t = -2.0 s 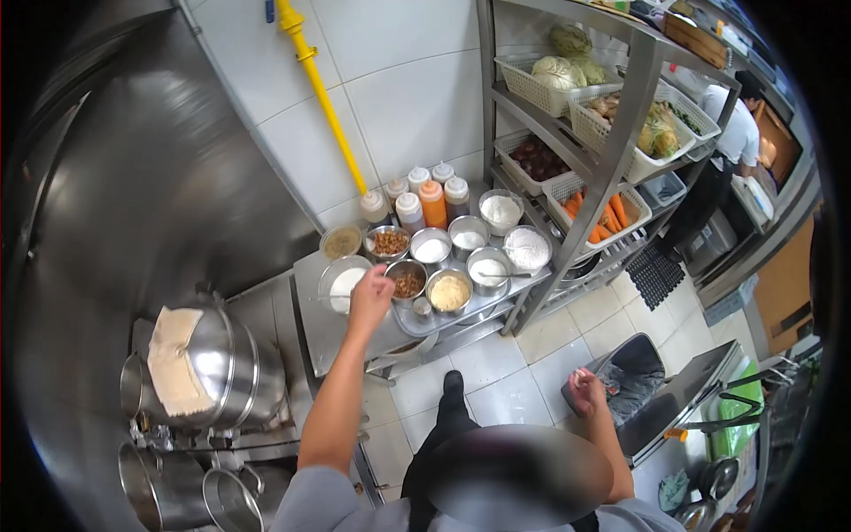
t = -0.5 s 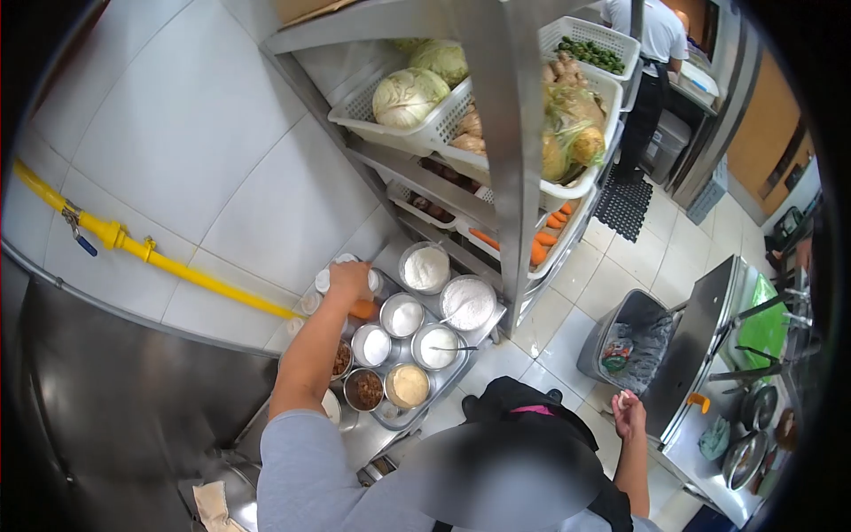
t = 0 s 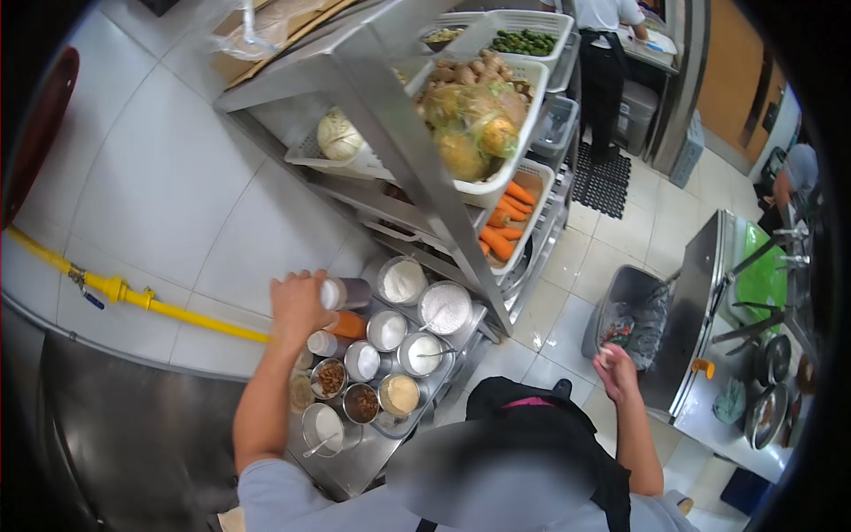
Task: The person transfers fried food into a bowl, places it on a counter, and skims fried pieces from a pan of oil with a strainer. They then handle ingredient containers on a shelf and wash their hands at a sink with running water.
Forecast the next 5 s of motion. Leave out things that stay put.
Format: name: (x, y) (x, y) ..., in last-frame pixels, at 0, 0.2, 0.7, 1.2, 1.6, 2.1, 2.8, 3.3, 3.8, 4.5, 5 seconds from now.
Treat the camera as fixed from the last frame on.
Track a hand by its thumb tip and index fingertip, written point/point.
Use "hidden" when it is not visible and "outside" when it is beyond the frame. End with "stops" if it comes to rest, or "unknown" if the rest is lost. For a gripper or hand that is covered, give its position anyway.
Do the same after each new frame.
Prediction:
squeeze bottle of dark sauce: (344, 294) (430, 311) (651, 334) (659, 320) (662, 311) (662, 300) (643, 291) (364, 286) (358, 295) (350, 304) (350, 304)
small pale food piece: (606, 354) (542, 329) (611, 326) (672, 310) (667, 300) (665, 290) hidden hidden hidden hidden (472, 317)
left hand: (329, 310)/(321, 278) (383, 342)/(381, 287) (625, 350)/(639, 295) (660, 332)/(661, 293) (658, 323)/(659, 294) (653, 313)/(655, 283) (647, 308)/(640, 265) (388, 287)/(345, 271) (374, 291)/(345, 282) (382, 332)/(371, 316) (441, 315)/(439, 307)
right hand: (609, 353)/(606, 343) (547, 323)/(543, 313) (612, 325)/(608, 314) (680, 305)/(676, 298) (673, 295)/(672, 287) (669, 284)/(668, 281) (664, 289)/(662, 289) (668, 299)/(668, 302) (672, 282)/(666, 275) (675, 293)/(672, 289) (469, 313)/(462, 310)

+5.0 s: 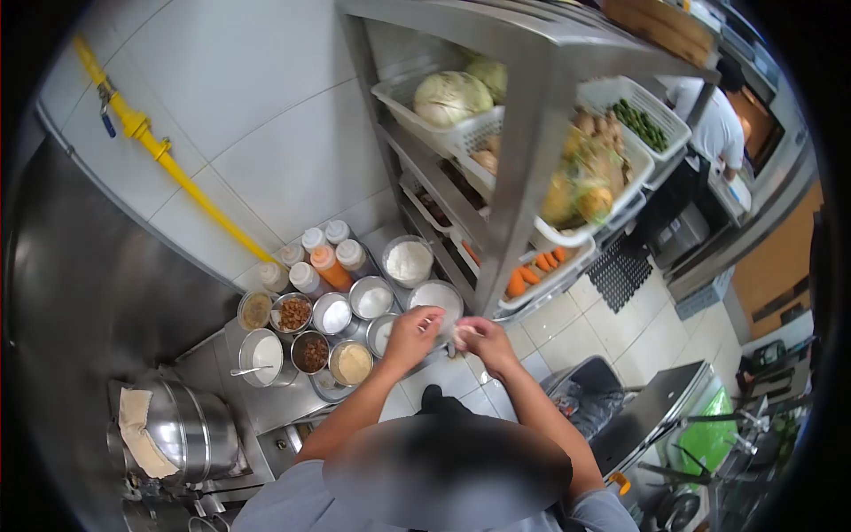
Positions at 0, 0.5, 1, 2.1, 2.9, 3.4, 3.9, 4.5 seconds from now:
small pale food piece: (463, 334) (403, 257) hidden hidden hidden hidden hidden hidden
left hand: (440, 318)/(441, 309) (362, 316)/(363, 309) (404, 257)/(404, 257) (400, 253)/(406, 250) (404, 247)/(408, 244) (406, 254)/(410, 246) (415, 269)/(423, 262) (402, 250)/(405, 246)
right hand: (463, 329)/(458, 322) (410, 259)/(404, 251) (451, 305)/(448, 295) (586, 393)/(587, 389) (578, 393)/(580, 388) stops

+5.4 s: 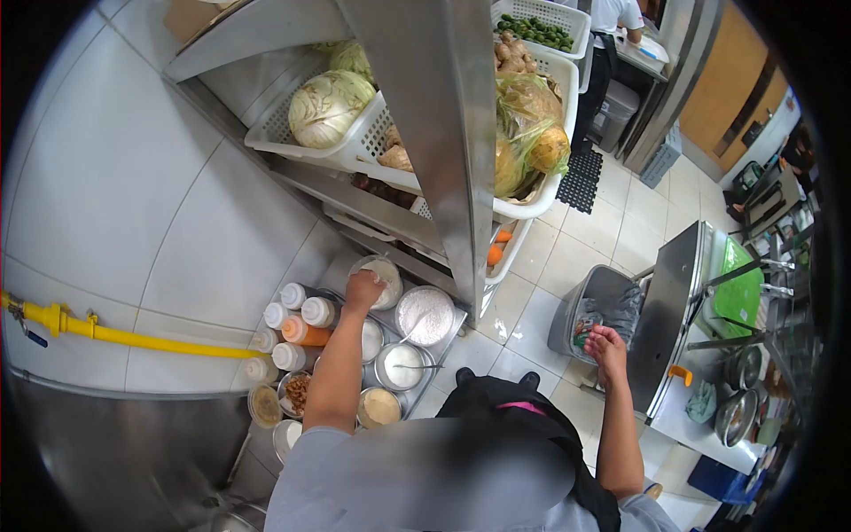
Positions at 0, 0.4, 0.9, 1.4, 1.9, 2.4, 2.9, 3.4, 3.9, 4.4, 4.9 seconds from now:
left hand: (380, 279)/(375, 272) (373, 272)/(372, 265) (363, 273)/(356, 267) (647, 429)/(649, 423) (673, 423)/(672, 423) (668, 433)/(666, 434) outside unknown
right hand: (597, 332)/(596, 325) (596, 355)/(595, 350) (618, 396)/(618, 390) (644, 517)/(648, 512) outside outside unknown

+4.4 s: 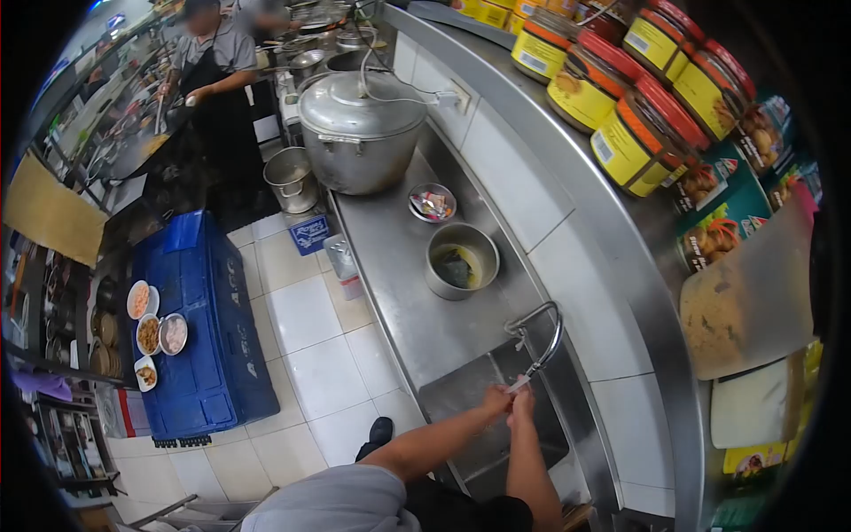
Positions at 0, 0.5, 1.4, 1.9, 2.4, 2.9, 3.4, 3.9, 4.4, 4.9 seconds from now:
whitish scrubbing sponge: (455, 270) (453, 263) (486, 371) (499, 422) (496, 414) (470, 378) (454, 250) (464, 273) stops
left hand: (518, 387)/(517, 392) (459, 266)/(460, 258) (506, 415)/(503, 409) (496, 410)/(491, 417) (499, 415)/(492, 409) (475, 366)/(467, 361) (473, 258)/(478, 241) (517, 401)/(516, 392) (505, 394)/(499, 376) (502, 361)/(504, 366)
right hand: (521, 379)/(520, 371) (492, 378)/(492, 376) (506, 406)/(492, 402) (502, 419)/(505, 431) (510, 420)/(505, 414) (502, 382)/(491, 379) (509, 361)/(510, 370) (514, 382)/(502, 379) (512, 365)/(500, 360) (496, 397)/(509, 389)

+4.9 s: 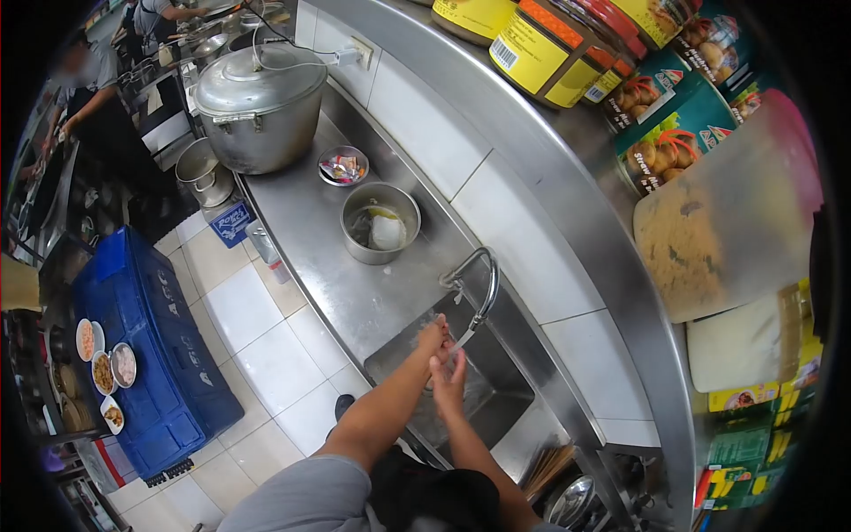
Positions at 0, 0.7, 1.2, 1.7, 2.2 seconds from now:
left hand: (444, 318)/(447, 323) (454, 350)/(446, 338) (456, 338)/(461, 344) (447, 295)/(453, 294) (468, 361)/(475, 358)
right hand: (444, 357)/(456, 346) (437, 328)/(431, 322) (436, 368)/(449, 343) (464, 331)/(454, 329) (467, 359)/(463, 353)

